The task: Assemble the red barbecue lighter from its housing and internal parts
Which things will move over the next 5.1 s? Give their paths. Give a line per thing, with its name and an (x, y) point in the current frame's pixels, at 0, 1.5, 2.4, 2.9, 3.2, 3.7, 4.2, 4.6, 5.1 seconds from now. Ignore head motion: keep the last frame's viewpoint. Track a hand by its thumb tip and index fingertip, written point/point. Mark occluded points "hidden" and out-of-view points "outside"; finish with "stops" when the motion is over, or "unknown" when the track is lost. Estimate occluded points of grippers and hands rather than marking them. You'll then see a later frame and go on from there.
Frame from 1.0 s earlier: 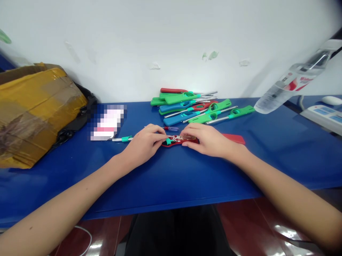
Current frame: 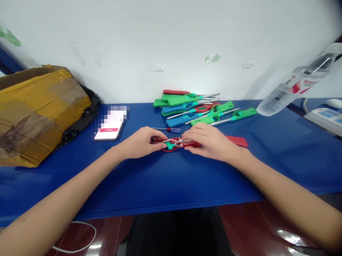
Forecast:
left hand: (167, 146)/(170, 144) (172, 146)/(173, 143) (171, 143)/(179, 141) (166, 135)/(166, 136) (167, 147)/(169, 143) (170, 149)/(172, 143) (169, 149)/(171, 141) (167, 157)/(170, 151) (168, 155)/(174, 150)

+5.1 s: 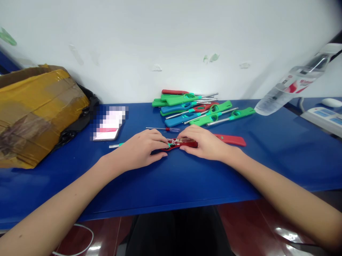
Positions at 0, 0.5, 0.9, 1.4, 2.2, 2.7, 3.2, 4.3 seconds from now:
red housing cover half: (224, 139) (221, 139) (221, 139) (223, 133) (173, 141) stops
left hand: (167, 155)/(173, 150) (164, 150)/(169, 146) (145, 150)/(150, 135) (142, 124)/(144, 118) (151, 145)/(158, 142) (153, 144)/(160, 143) (154, 145)/(159, 143) (163, 150)/(167, 144)
right hand: (182, 148)/(177, 142) (207, 135)/(202, 128) (222, 144)/(217, 135) (222, 140)/(219, 134) (180, 146)/(172, 139) (180, 147)/(172, 140) (177, 148)/(171, 141) (177, 149)/(171, 146)

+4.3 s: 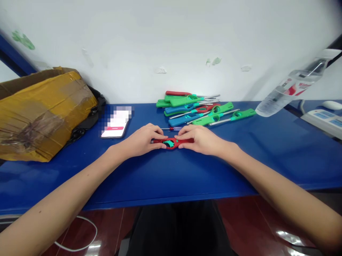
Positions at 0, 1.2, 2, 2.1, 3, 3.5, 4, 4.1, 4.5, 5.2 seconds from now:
left hand: (167, 147)/(171, 142) (158, 141)/(162, 140) (168, 141)/(169, 139) (169, 140)/(169, 139) (171, 141)/(171, 140) (171, 144)/(171, 141) (166, 144)/(167, 142) (166, 142)/(167, 141) (166, 155)/(168, 140) (167, 155)/(169, 146)
right hand: (180, 147)/(175, 144) (179, 141)/(175, 138) (178, 140)/(176, 139) (178, 140)/(176, 139) (177, 141)/(176, 142) (177, 142)/(175, 142) (177, 142)/(175, 143) (177, 143)/(175, 143) (180, 148)/(173, 142) (178, 152)/(174, 146)

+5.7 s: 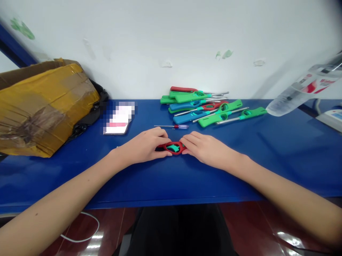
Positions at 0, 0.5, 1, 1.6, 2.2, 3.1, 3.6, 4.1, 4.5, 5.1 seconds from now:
red housing cover half: (181, 146) (181, 146) (180, 144) (180, 144) (180, 144) (178, 139) (177, 136) stops
left hand: (171, 154)/(172, 146) (172, 154)/(175, 145) (177, 155)/(178, 143) (178, 155)/(179, 145) (179, 155)/(177, 146) (173, 155)/(174, 139) (163, 146)/(164, 144) (162, 145)/(162, 147) (166, 141)/(165, 143) (167, 140)/(168, 142)
right hand: (181, 152)/(183, 146) (183, 152)/(181, 146) (188, 151)/(182, 144) (186, 149)/(187, 146) (187, 148)/(185, 144) (187, 141)/(181, 138) stops

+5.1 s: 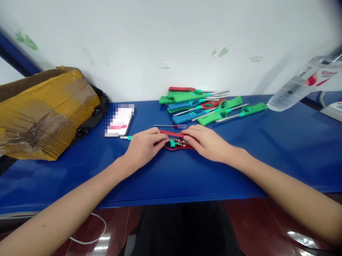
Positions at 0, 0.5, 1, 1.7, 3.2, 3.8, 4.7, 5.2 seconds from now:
red housing cover half: (179, 135) (178, 135) (176, 130) (171, 128) stops
left hand: (167, 140)/(167, 141) (166, 138)/(167, 132) (161, 132)/(166, 130) (162, 148)/(166, 136) (164, 140)/(164, 142) stops
right hand: (185, 138)/(179, 137) (185, 138)/(180, 136) (183, 132)/(180, 128) (171, 144)/(168, 137) (175, 138)/(175, 141) (176, 137)/(175, 141) (172, 143)/(170, 145) (173, 139)/(173, 143)

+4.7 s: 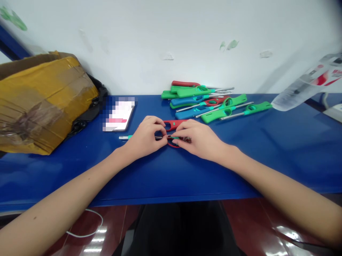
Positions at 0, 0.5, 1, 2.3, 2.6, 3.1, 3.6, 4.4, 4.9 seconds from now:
left hand: (166, 136)/(165, 138) (167, 136)/(166, 138) (168, 137)/(166, 139) (167, 136)/(167, 138) (168, 136)/(170, 135) (174, 139)/(178, 139) (173, 137)/(174, 138) (171, 147)/(171, 142) (173, 148)/(170, 144)
right hand: (175, 139)/(172, 142) (176, 136)/(175, 139) (177, 135)/(174, 140) (176, 136)/(176, 142) (187, 127)/(181, 127) (193, 147)/(186, 141) (191, 146)/(184, 142) (180, 142)/(178, 139) (183, 139)/(181, 140)

